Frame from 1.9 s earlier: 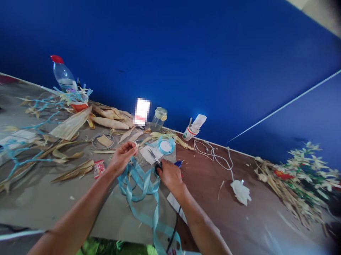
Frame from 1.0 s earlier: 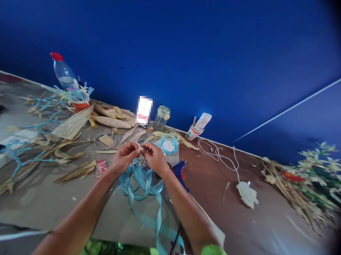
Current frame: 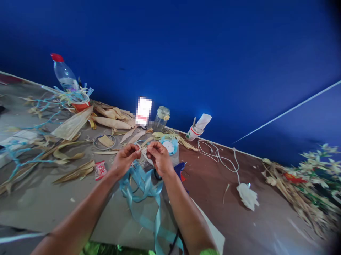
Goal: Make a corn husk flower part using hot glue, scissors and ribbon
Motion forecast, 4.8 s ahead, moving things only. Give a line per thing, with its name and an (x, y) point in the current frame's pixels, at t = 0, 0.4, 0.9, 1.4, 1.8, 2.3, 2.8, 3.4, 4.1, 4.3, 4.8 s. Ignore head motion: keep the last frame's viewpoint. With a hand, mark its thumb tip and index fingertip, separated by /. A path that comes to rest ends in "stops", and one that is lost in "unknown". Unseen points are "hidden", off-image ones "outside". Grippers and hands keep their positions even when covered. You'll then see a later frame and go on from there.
small corn husk piece: (143, 149) (134, 145) (135, 145) (138, 146) (148, 151) (148, 152) (148, 152) (146, 150) (146, 150) (146, 149) (143, 150)
left hand: (141, 151)/(139, 151) (134, 146)/(133, 145) (136, 148)/(134, 148) (139, 148)/(137, 148) (146, 156)/(144, 155) (146, 157)/(144, 156) (146, 156)/(143, 156) (144, 154)/(142, 154) (142, 151)/(139, 151) (143, 152)/(141, 151) (141, 149)/(138, 150)
right hand: (148, 148)/(150, 148) (149, 150)/(147, 148) (135, 164)/(132, 160) (143, 157)/(142, 156) (148, 159)/(147, 145) (149, 160)/(148, 145) (152, 154)/(152, 144) (148, 150)/(148, 153) (151, 149)/(150, 151) (151, 148)/(149, 150) (149, 150)/(147, 152)

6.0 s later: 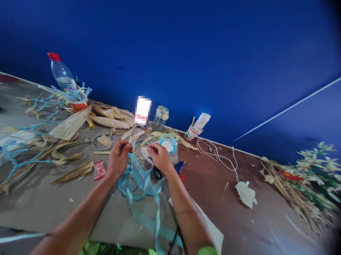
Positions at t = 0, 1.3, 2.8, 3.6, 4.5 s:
small corn husk piece: (131, 142) (138, 150) (144, 152) hidden hidden
left hand: (131, 144)/(129, 144) (136, 146)/(136, 146) (147, 155)/(145, 156) (148, 154)/(147, 157) (146, 147)/(145, 150)
right hand: (149, 148)/(148, 151) (141, 154)/(139, 155) (144, 152)/(145, 153) (172, 143)/(170, 146) (175, 145)/(173, 146)

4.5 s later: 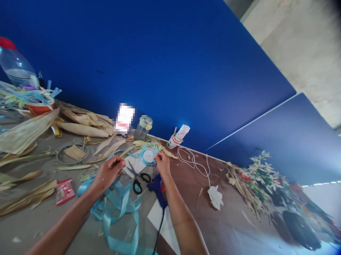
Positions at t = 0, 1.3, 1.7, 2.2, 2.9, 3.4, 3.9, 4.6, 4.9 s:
long corn husk strip: hidden (130, 143) (132, 141) (131, 158) (133, 160) (128, 159) (133, 158) (132, 160) (131, 161)
left hand: (127, 161)/(125, 164) (110, 155)/(110, 154) (115, 157)/(115, 155) (128, 166)/(126, 168) (126, 167)/(127, 167) (124, 163)/(119, 164) (125, 165)/(121, 157) (123, 165)/(121, 161) (123, 164)/(123, 161)
right hand: (157, 156)/(155, 157) (130, 154)/(125, 149) (134, 146)/(133, 146) (134, 153)/(136, 158) (133, 163)/(135, 161) (126, 162)/(130, 153) (136, 157)/(136, 160) (145, 155)/(145, 160) (145, 155)/(145, 160)

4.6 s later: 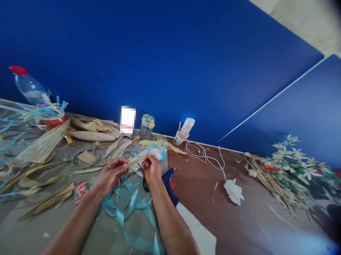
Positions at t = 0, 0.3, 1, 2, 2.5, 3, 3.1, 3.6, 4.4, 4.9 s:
black-handled scissors: (145, 184) (145, 184) (145, 184) (145, 184) (143, 177) (142, 176) (141, 175) (139, 169) (140, 182) (137, 176)
long corn husk strip: (137, 159) (137, 161) (137, 158) (128, 159) (124, 158) (125, 159) (125, 159) (125, 158) (111, 150) (128, 161)
left hand: (128, 165)/(127, 161) (128, 164)/(129, 161) (134, 167)/(133, 167) (128, 162)/(126, 166) (125, 159)/(124, 161) (124, 159)/(125, 161) (125, 160)/(125, 161) (124, 161)/(124, 162) (113, 156)/(111, 157) (128, 162)/(128, 164)
right hand: (149, 154)/(151, 158) (150, 153)/(151, 158) (138, 157)/(138, 161) (142, 169)/(142, 167) (145, 182)/(149, 175) (142, 185)/(146, 176) (141, 187)/(146, 177) (141, 173)/(139, 169) (144, 180)/(133, 183) (133, 184)/(133, 177)

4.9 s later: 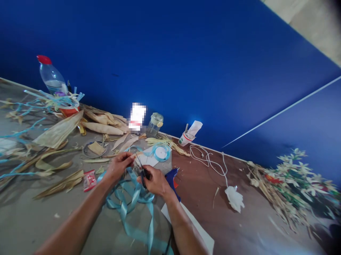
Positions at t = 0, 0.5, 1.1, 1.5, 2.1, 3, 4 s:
black-handled scissors: (143, 171) (143, 172) (142, 171) (142, 171) (142, 172) (150, 165) (138, 166)
long corn husk strip: (136, 155) (138, 158) (139, 158) (139, 158) (138, 158) (137, 157) (122, 149)
left hand: (137, 156)/(135, 159) (139, 160)/(136, 164) (139, 160)/(135, 167) (139, 160)/(135, 167) (139, 160)/(135, 167) (134, 155)/(137, 154) (120, 150)/(122, 150)
right hand: (140, 178)/(139, 171) (139, 180)/(139, 172) (140, 180)/(138, 174) (138, 180)/(138, 176) (139, 180)/(138, 176) (149, 171)/(152, 161) (138, 174)/(144, 175)

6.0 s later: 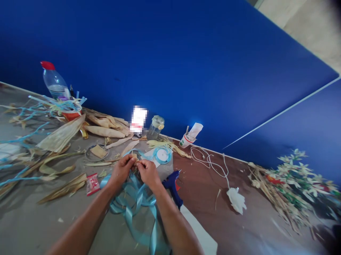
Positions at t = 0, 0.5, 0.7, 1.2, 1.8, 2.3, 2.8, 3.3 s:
black-handled scissors: (142, 174) (142, 174) (142, 174) (145, 169) (144, 168) (145, 170) (146, 168) (141, 172)
right hand: (138, 163)/(134, 168) (139, 162)/(138, 164) (141, 163)/(140, 167) (146, 171)/(148, 166) (149, 174)/(149, 169) (149, 176)/(145, 169) (142, 178)/(140, 166) (138, 181)/(138, 177)

